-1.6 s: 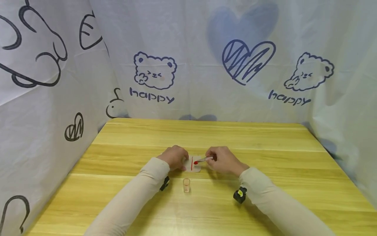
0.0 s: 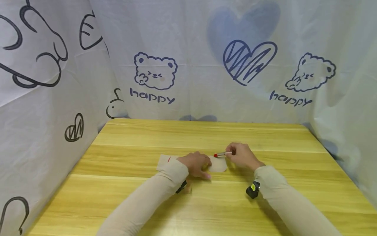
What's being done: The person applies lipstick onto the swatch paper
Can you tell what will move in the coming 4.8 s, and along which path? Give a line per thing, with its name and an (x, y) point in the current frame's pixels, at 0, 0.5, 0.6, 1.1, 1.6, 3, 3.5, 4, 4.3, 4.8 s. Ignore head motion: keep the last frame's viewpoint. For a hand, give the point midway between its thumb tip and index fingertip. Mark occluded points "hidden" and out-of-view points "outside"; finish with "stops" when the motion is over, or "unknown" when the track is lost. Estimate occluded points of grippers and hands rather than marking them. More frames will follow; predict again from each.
red lipstick in silver tube: (224, 154) (224, 155) (224, 155) (224, 156) (224, 158) (225, 165) (226, 161) (224, 153) (218, 153) (213, 155)
left hand: (209, 169) (209, 169) (209, 169) (209, 169) (209, 168) (209, 168) (209, 167) (206, 154) (209, 154) (209, 151)
right hand: (223, 151) (223, 152) (223, 152) (223, 154) (223, 155) (224, 162) (226, 158) (224, 151) (218, 151) (215, 152)

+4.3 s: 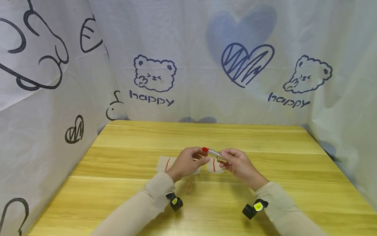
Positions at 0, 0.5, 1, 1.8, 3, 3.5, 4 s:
red lipstick in silver tube: (216, 154) (212, 155) (210, 155) (209, 155) (209, 154) (211, 156) (214, 163)
left hand: (208, 155) (208, 152) (206, 149) (204, 149) (203, 148) (198, 153) (180, 176)
right hand: (217, 152) (214, 153) (212, 153) (211, 149) (208, 154) (211, 156) (215, 162)

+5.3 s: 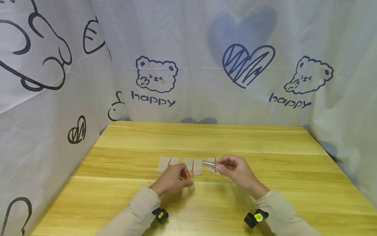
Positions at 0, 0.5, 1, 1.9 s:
red lipstick in silver tube: (213, 165) (208, 170) (210, 169) (209, 173)
clear lipstick cap: (189, 176) (190, 173) (193, 171) (202, 170)
left hand: (190, 178) (194, 171) (196, 169) (198, 165)
right hand: (213, 163) (209, 166) (209, 166) (209, 171)

